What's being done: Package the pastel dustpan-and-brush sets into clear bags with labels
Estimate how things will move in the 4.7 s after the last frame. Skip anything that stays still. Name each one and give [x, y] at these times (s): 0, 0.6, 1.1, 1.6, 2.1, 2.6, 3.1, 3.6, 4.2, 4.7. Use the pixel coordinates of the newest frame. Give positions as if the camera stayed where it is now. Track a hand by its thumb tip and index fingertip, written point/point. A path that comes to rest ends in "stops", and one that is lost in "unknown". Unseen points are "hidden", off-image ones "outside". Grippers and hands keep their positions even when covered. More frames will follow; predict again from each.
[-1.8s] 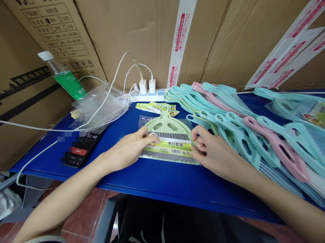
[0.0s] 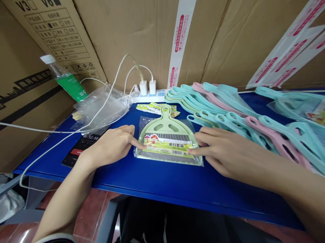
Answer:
left hand: [128, 141]/[143, 149] [131, 139]/[142, 148] [140, 141]/[138, 150] [138, 143]/[138, 150] [150, 145]/[147, 146] [151, 150]/[167, 147] [149, 150]/[165, 147] [148, 151]/[163, 150] [142, 145]/[155, 148] [132, 141]/[144, 147]
right hand: [204, 148]/[195, 161] [205, 150]/[198, 159] [193, 148]/[197, 158] [187, 146]/[198, 155] [184, 146]/[200, 156] [186, 143]/[195, 154] [178, 152]/[172, 154] [177, 152]/[170, 155] [183, 151]/[178, 157] [191, 149]/[193, 159]

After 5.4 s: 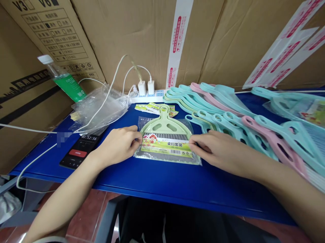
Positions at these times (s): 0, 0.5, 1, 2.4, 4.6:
left hand: [134, 141]/[137, 147] [136, 138]/[137, 142] [144, 136]/[138, 141] [138, 130]/[135, 134] [156, 147]/[151, 152]
right hand: [189, 143]/[202, 156] [189, 141]/[201, 148] [190, 138]/[209, 149] [187, 137]/[187, 132] unknown

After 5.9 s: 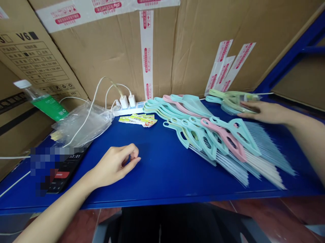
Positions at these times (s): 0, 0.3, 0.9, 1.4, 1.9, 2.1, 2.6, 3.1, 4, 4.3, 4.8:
teal dustpan: [195, 105] [195, 105] [195, 105] [195, 105] [198, 104] [197, 103] [192, 96] [154, 133] [153, 161] [157, 159] [156, 159]
teal hand brush: [246, 135] [246, 135] [246, 135] [247, 133] [253, 126] [252, 125] [256, 124] [248, 127] [162, 148] [157, 153] [152, 158]
left hand: [138, 157]/[134, 163] [137, 158]/[135, 164] [141, 159]/[133, 166] [142, 149]/[146, 148] [195, 110]/[197, 112] [195, 112]/[198, 114] [185, 105]/[188, 112] [147, 155]/[146, 158] [129, 157]/[136, 156] [125, 139]/[125, 146] [130, 147]/[130, 154]

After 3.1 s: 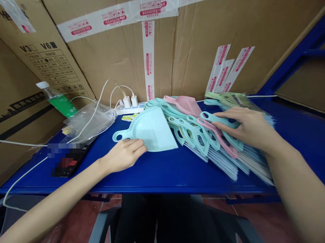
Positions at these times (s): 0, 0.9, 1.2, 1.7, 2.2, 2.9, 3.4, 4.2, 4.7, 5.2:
teal dustpan: [152, 130] [143, 154] [150, 154] [149, 153] [149, 153] [148, 153] [147, 154] [145, 155] stops
teal hand brush: [236, 126] [154, 143] [150, 147] [144, 151] [144, 151] [143, 151] [142, 152] [140, 153] [139, 154] [137, 154]
left hand: [143, 147]/[143, 151] [127, 147]/[133, 148] [125, 133]/[126, 140] [130, 141]/[130, 148] [131, 141]/[135, 143] [132, 144]/[130, 146] [132, 145]/[129, 146] [126, 146]/[124, 148] [131, 147]/[131, 148] [130, 147]/[131, 148]
right hand: [211, 120]/[207, 119] [134, 145]/[135, 144] [130, 149]/[129, 148] [145, 162]/[140, 144] [142, 167]/[134, 146] [142, 166]/[132, 148] [143, 169]/[134, 146] [156, 142]/[153, 142] [156, 139]/[148, 141] [167, 134]/[162, 136]

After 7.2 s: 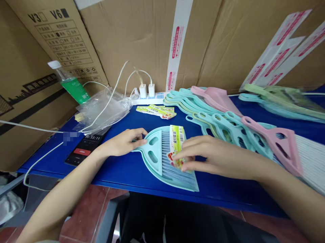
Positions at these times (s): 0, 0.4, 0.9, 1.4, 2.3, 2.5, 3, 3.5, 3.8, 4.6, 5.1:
teal dustpan: [167, 155] [167, 155] [167, 156] [168, 154] [168, 149] [168, 145] [172, 151] [175, 144] [178, 141] [187, 136] [190, 134]
teal hand brush: [161, 153] [162, 153] [162, 153] [162, 152] [162, 147] [162, 143] [165, 148] [170, 141] [172, 139] [181, 133] [183, 132]
yellow-green printed label: [177, 146] [179, 156] [179, 157] [178, 155] [179, 150] [179, 145] [184, 151] [187, 145] [190, 143] [201, 137] [205, 136]
clear plastic bag: hidden hidden hidden hidden hidden hidden [107, 108] [107, 108] [107, 109] [116, 117] [136, 138]
left hand: [149, 142]/[148, 142] [149, 142]/[148, 143] [149, 141]/[149, 142] [149, 140]/[149, 141] [147, 134]/[149, 135] [146, 131]/[148, 133] [150, 134]/[152, 136] [125, 120]/[125, 111] [123, 122]/[124, 117] [130, 132]/[138, 133] [144, 152]/[139, 159]
right hand: [176, 163]/[175, 165] [177, 174]/[170, 136] [177, 173]/[168, 138] [176, 168]/[171, 135] [183, 137]/[180, 116] [184, 133]/[179, 112] [180, 138]/[171, 128] [186, 132]/[178, 122] [187, 132]/[179, 119] [197, 128]/[189, 113] [200, 126]/[191, 114]

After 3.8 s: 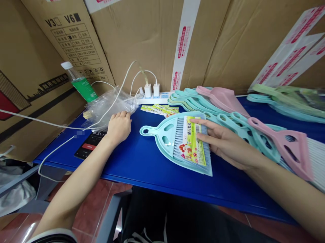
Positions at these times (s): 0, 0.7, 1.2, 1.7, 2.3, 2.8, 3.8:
teal dustpan: [181, 140] [191, 135] [194, 133] [193, 139] [178, 141] [176, 144] [163, 143]
teal hand brush: [175, 137] [185, 132] [187, 131] [185, 136] [173, 138] [170, 141] [159, 140]
yellow-green printed label: [193, 141] [205, 136] [209, 135] [204, 140] [190, 142] [188, 145] [174, 145]
clear plastic bag: [114, 107] [123, 114] [141, 134] [140, 133] [153, 139] [154, 148] [158, 149]
left hand: [129, 120]/[129, 116] [135, 130]/[142, 131] [148, 149]/[143, 155] [144, 132]/[142, 137] [165, 138]/[162, 143] [134, 129]/[137, 133] [126, 129]/[129, 131]
right hand: [191, 130]/[184, 118] [201, 126]/[193, 113] [204, 125]/[196, 114] [200, 130]/[192, 119] [190, 132]/[182, 120] [186, 134]/[178, 124] [185, 141]/[178, 129]

